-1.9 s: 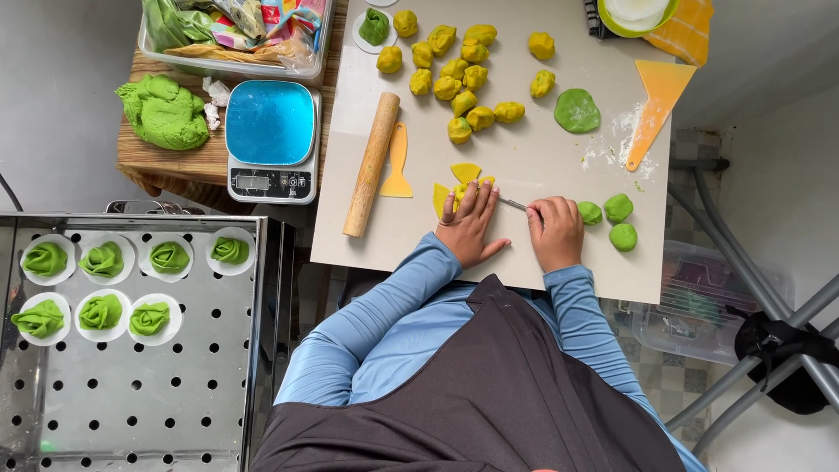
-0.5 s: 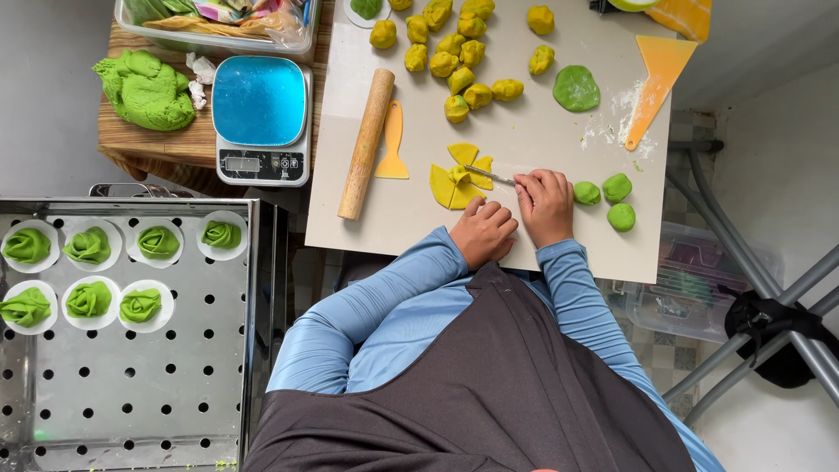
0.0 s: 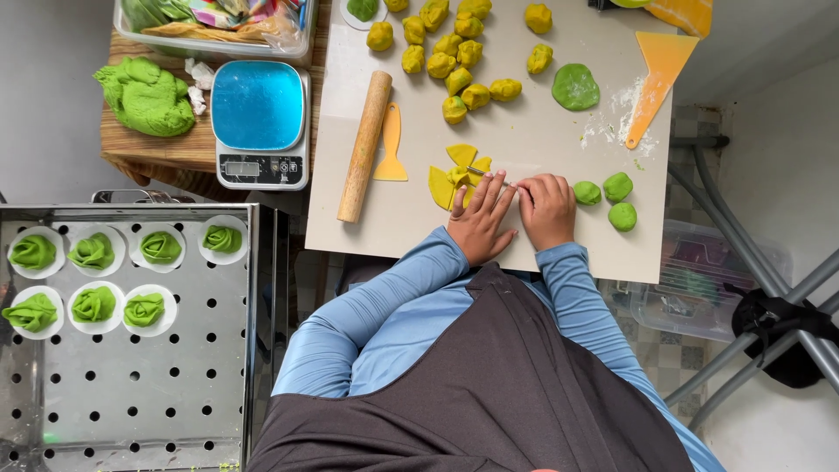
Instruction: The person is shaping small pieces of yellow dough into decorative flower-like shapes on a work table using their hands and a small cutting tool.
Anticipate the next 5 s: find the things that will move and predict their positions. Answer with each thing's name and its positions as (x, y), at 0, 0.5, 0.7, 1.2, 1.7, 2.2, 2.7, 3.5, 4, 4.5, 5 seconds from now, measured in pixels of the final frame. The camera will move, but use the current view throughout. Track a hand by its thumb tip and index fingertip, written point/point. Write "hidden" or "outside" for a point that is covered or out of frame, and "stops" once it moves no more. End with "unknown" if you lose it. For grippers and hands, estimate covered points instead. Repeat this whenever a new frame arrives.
left hand: (514, 231)/(513, 187) (522, 240)/(504, 187) (526, 235)/(505, 181) (534, 214)/(509, 159) (528, 236)/(501, 175) (516, 250)/(492, 191) (519, 243)/(495, 187) (543, 218)/(514, 149) (528, 261)/(499, 189) (542, 222)/(515, 148) (541, 222)/(514, 150)

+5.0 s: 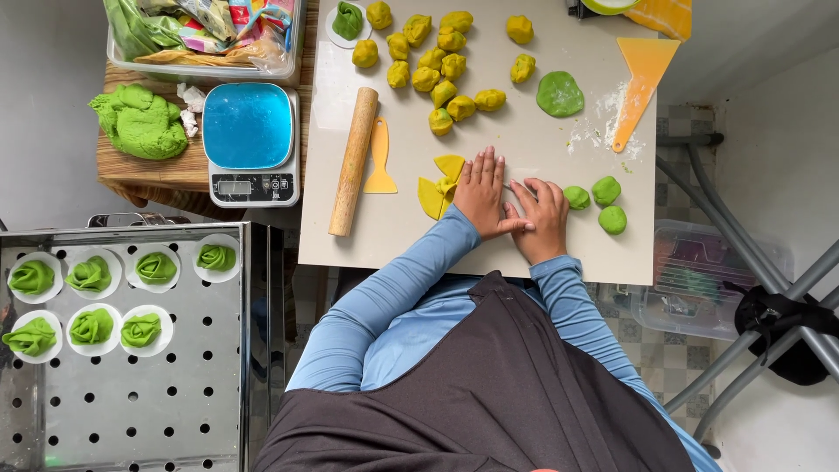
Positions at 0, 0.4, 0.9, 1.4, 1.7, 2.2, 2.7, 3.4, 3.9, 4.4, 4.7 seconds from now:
thin metal rod tool: (506, 186) (500, 201) (497, 205) (494, 213) (507, 225) (540, 191) stops
left hand: (530, 229)/(501, 159) (519, 261)/(486, 188) (514, 254)/(487, 190) (506, 265)/(483, 204) (497, 247)/(481, 197) (446, 184)/(429, 155) (446, 186)/(433, 160) (447, 186)/(434, 160) (446, 187)/(435, 163) (444, 186)/(443, 168) (456, 179)/(475, 155)
right hand: (506, 205)/(513, 184) (502, 207)/(506, 190) (502, 209)/(502, 203) (500, 215)/(505, 215) (516, 232)/(524, 235) (489, 176)/(488, 164) (469, 164)/(474, 166) (469, 165)/(474, 168) (470, 165)/(478, 170) (468, 178)/(473, 165) (468, 175)/(477, 165)

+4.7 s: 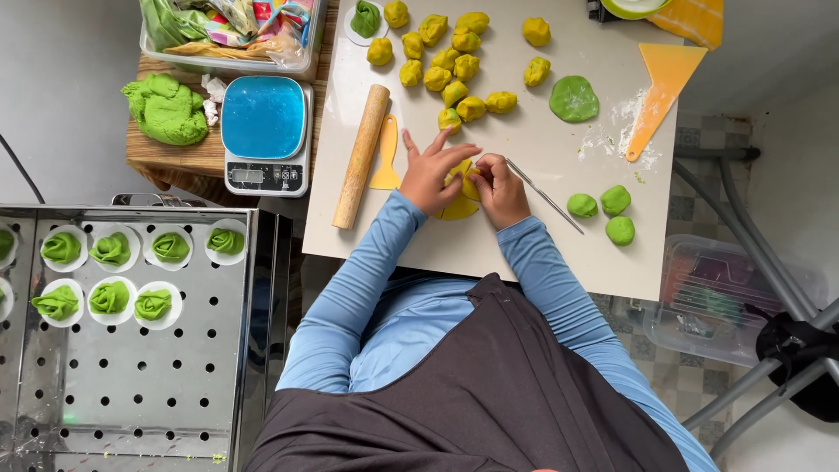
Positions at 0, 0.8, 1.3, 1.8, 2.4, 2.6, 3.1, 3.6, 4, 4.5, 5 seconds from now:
left hand: (460, 176)/(479, 153) (461, 172)/(458, 167) (446, 176)/(448, 174) (448, 178)/(446, 175) (446, 172)/(443, 170) (445, 171)/(443, 169) (445, 171)/(444, 169) (444, 172)/(444, 170) (440, 181)/(446, 174) (447, 191)/(450, 173) (449, 188)/(450, 173)
right hand: (472, 173)/(481, 163) (462, 188)/(468, 187) (462, 191)/(466, 193) (457, 193)/(465, 193) (457, 194)/(464, 196) (457, 194)/(465, 196) (455, 194)/(469, 188) (453, 183)/(464, 183) (456, 187)/(466, 189) (450, 192)/(464, 190) (454, 193)/(465, 196)

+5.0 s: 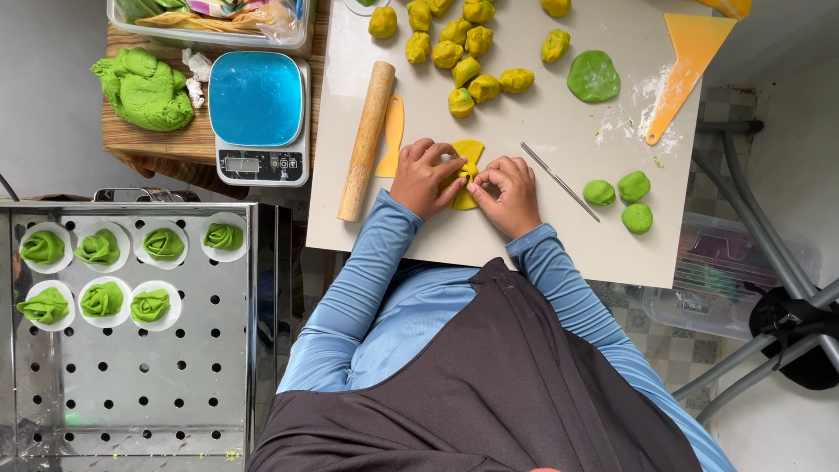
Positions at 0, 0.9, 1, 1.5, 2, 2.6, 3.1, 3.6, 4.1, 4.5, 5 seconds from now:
left hand: (463, 181)/(463, 163) (467, 191)/(458, 165) (468, 188)/(456, 167) (465, 186)/(456, 168) (440, 183)/(434, 161) (438, 164)/(435, 165) (445, 166)/(450, 152) (445, 153)/(447, 132) (446, 177)/(444, 159) (444, 182)/(443, 164) (443, 184)/(442, 166)
right hand: (468, 186)/(479, 189) (473, 162)/(482, 166) (465, 165)/(476, 167) (465, 164)/(473, 166) (475, 160)/(482, 168) (486, 152)/(492, 161) (485, 153)/(490, 162) (484, 152)/(490, 160) (478, 202)/(489, 187) (478, 195)/(488, 193) (477, 196)/(482, 182)

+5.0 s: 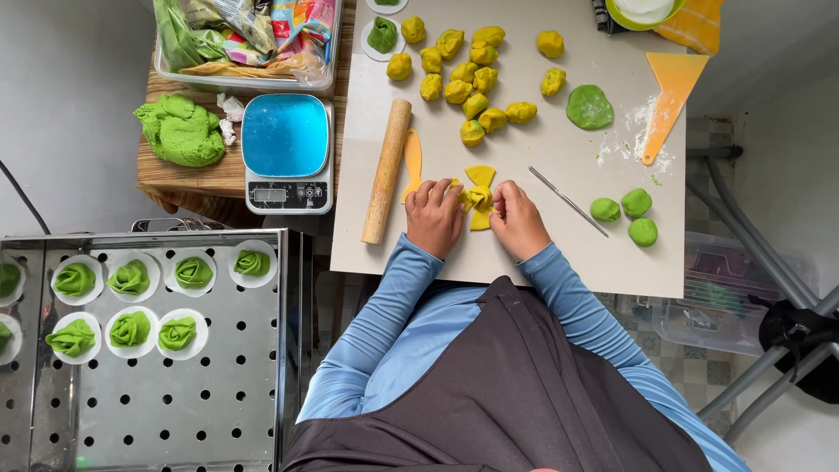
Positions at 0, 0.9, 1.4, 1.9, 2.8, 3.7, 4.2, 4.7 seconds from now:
thin metal rod tool: (568, 201) (555, 214) (530, 217) (477, 229) (458, 233) (456, 229) (442, 213) (435, 217)
left hand: (462, 205)/(461, 188) (479, 231)/(464, 201) (471, 243)/(462, 216) (450, 219)/(463, 179) (436, 232)/(444, 194) (453, 235)/(443, 236) (443, 221)/(437, 223) (437, 216)/(435, 216)
right hand: (494, 216)/(499, 201) (559, 216)/(568, 214) (532, 229)/(540, 224) (471, 221)/(476, 216) (449, 238)/(455, 232) (461, 259)/(455, 234) (454, 263)/(456, 239) (482, 238)/(484, 224)

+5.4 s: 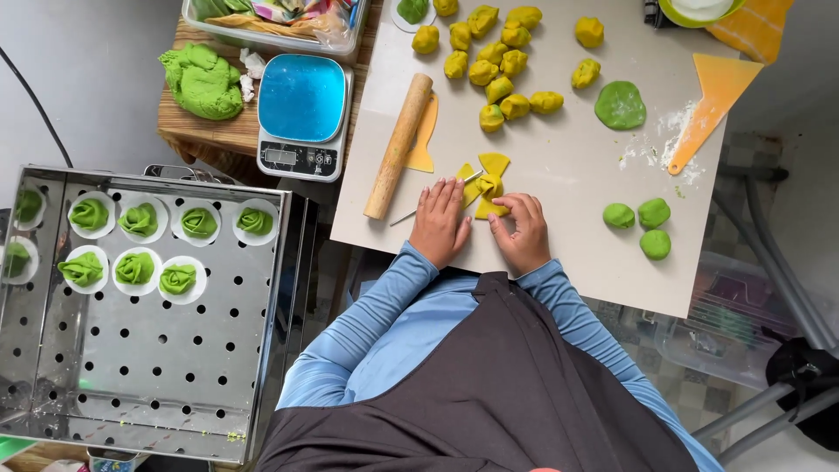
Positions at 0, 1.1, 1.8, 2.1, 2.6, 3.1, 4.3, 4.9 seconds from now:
left hand: (468, 219)/(462, 182) (489, 205)/(465, 152) (483, 200)/(463, 149) (484, 211)/(469, 158) (480, 200)/(461, 149) (477, 195)/(458, 144) (478, 191)/(458, 140) (485, 225)/(475, 172)

